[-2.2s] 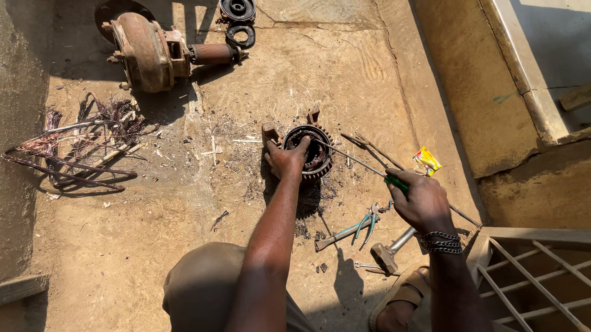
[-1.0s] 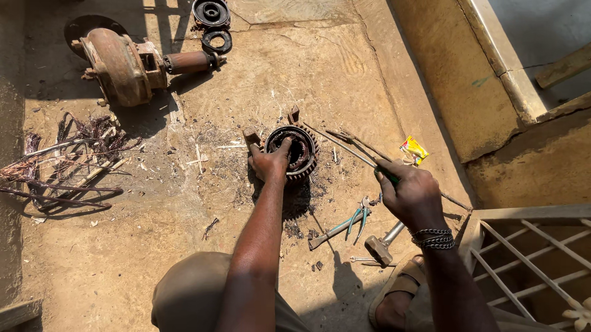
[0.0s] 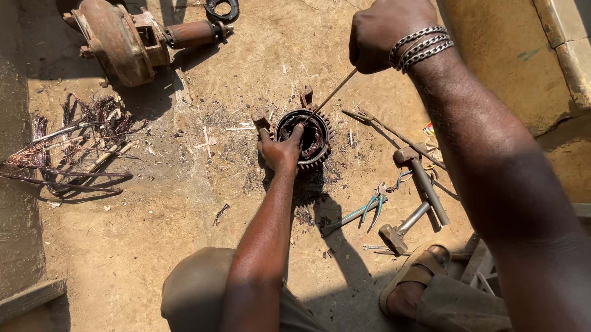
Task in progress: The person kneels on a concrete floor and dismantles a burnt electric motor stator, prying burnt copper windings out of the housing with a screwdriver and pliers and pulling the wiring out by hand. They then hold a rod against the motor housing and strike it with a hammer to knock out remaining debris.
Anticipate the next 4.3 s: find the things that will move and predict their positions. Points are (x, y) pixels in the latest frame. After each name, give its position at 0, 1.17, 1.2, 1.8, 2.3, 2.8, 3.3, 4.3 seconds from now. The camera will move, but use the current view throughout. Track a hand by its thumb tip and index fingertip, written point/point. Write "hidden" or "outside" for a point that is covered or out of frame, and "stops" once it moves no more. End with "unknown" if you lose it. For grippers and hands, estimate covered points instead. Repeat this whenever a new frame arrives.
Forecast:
long green-handled screwdriver: (342, 85) (334, 121) (326, 117) (333, 161) (352, 141) (366, 122) (343, 94) (330, 115)
left hand: (302, 127)/(258, 133) (303, 119)/(262, 125) (304, 120)/(262, 125) (306, 123)/(265, 127) (304, 116)/(261, 121) (305, 119)/(261, 122) (299, 119)/(257, 117) (311, 119)/(280, 101)
right hand: (373, 47)/(382, 54) (358, 128)/(366, 136) (351, 120)/(361, 129) (341, 198)/(344, 177) (383, 167)/(370, 150) (399, 141)/(392, 124) (367, 83)/(370, 82) (351, 107)/(348, 113)

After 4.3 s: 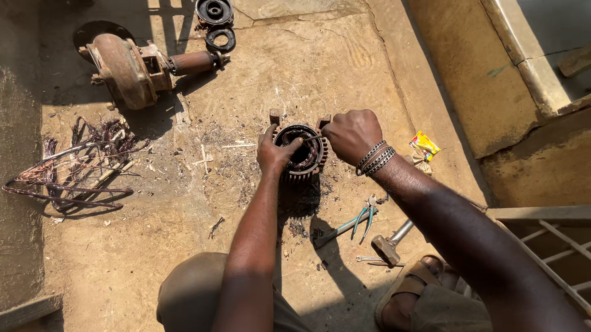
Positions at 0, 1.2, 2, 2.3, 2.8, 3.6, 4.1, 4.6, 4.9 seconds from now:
long green-handled screwdriver: (318, 136) (338, 122) (329, 169) (365, 143) (377, 180) hidden hidden (380, 186) (380, 186)
teal-handled pliers: (366, 218) (366, 218) (366, 218) (366, 218) (366, 218) (356, 171) (338, 132) (320, 154) (318, 163)
left hand: (302, 142)/(272, 126) (303, 143)/(275, 128) (298, 139)/(270, 128) (295, 139)/(264, 130) (294, 147)/(265, 141) (349, 169)/(352, 157) (332, 122)/(337, 110) (308, 118)/(305, 105) (308, 125)/(309, 114)
right hand: (336, 129)/(334, 134) (359, 115)/(355, 111) (349, 199)/(339, 181) (388, 170)/(386, 157) (372, 206)/(394, 194) (367, 189)/(365, 158) (348, 139)/(346, 136) (331, 164)/(332, 161) (327, 177)/(328, 174)

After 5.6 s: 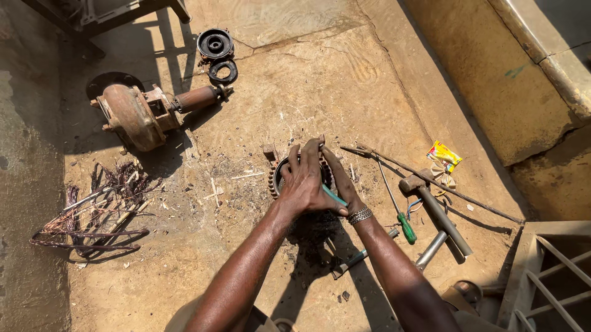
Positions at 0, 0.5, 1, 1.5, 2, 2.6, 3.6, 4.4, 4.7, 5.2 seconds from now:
teal-handled pliers: (327, 190) (321, 194) (320, 189) (323, 192) (319, 173) (322, 176) (331, 167) (313, 160) (309, 153) (309, 154)
left hand: (344, 218)/(317, 141) (340, 199)/(311, 154) (329, 178)/(315, 154) (344, 192)/(324, 150) (329, 163)/(319, 154) (292, 186)/(281, 168) (283, 183)/(273, 177) (284, 191)/(263, 196) (307, 198)/(253, 178) (299, 196)/(261, 180)
right hand: (315, 185)/(324, 152) (302, 183)/(308, 158) (300, 190)/(306, 170) (303, 190)/(310, 174) (293, 184)/(303, 173) (322, 162)/(326, 163) (334, 171)/(342, 151) (302, 152)/(296, 143) (295, 146)/(290, 137) (298, 146)/(291, 143)

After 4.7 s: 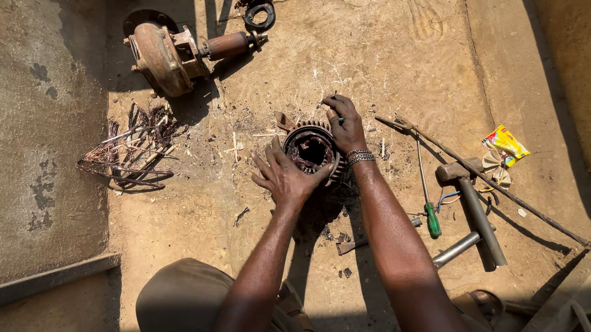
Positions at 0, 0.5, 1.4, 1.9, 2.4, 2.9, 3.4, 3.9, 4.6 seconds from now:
teal-handled pliers: (340, 120) (340, 122) (349, 172) (369, 180) stops
left hand: (330, 170)/(276, 139) (323, 165)/(286, 143) (308, 128)/(299, 112) (322, 162)/(290, 111) (311, 169)/(300, 114) (309, 168)/(310, 114) (304, 170)/(310, 115) (304, 160)/(313, 122) (311, 159)/(315, 125)
right hand: (327, 110)/(323, 100) (330, 110)/(324, 106) (342, 155)/(344, 136) (348, 143)/(357, 114) (314, 103)/(319, 97) (333, 108)/(342, 104) (332, 109)/(342, 104) stops

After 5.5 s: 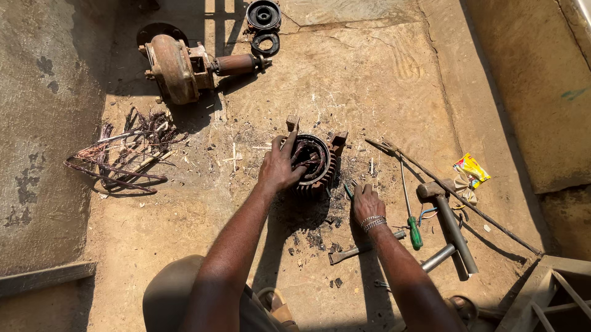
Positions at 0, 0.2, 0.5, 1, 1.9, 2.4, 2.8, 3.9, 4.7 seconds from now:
long green-handled screwdriver: (408, 206) (408, 206) (409, 207) (402, 166) (307, 196) (361, 185) (322, 184) (355, 184) (344, 195)
teal-handled pliers: (352, 193) (357, 199) (372, 205) stops
long thin brown stick: (460, 198) (460, 198) (460, 198) (426, 165) (430, 190) stops
left hand: (304, 172)/(292, 131) (300, 175)/(289, 134) (315, 176)/(290, 140) (326, 160)/(300, 136) (330, 150)/(310, 130) (328, 155)/(313, 139) (325, 154)/(310, 137) (326, 159)/(308, 138) (325, 164)/(310, 143)
right hand: (359, 195)/(361, 191) (362, 206)/(368, 194) (403, 224)/(423, 212) (425, 183)/(422, 173) (341, 203)/(342, 208) (400, 202)/(389, 189) (360, 181)/(358, 182) (378, 199)/(376, 188) (370, 232)/(355, 205)

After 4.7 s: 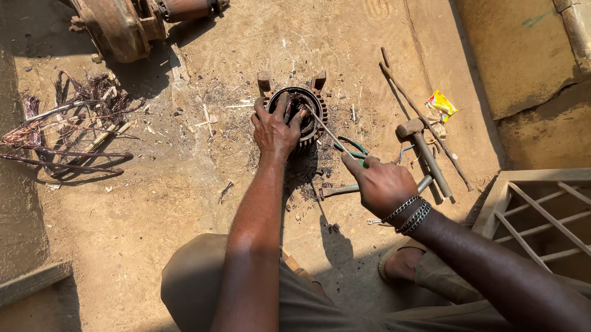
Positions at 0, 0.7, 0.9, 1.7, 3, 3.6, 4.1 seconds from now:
long green-handled screwdriver: (337, 142) (310, 156) (302, 152) (385, 136) stops
teal-handled pliers: (354, 149) (354, 149) (354, 149) (354, 149) (330, 111) (321, 129) (320, 129)
left hand: (302, 116)/(283, 95) (295, 110)/(280, 95) (293, 106)/(279, 88) (293, 114)/(268, 97) (312, 66)/(311, 55) (321, 78)/(323, 65) (320, 80)/(322, 65)
right hand: (363, 174)/(346, 152) (306, 206)/(314, 173) (290, 199)/(305, 168) (369, 164)/(375, 147) (342, 117)/(344, 114) (327, 140)/(330, 137) (326, 141)/(329, 138)

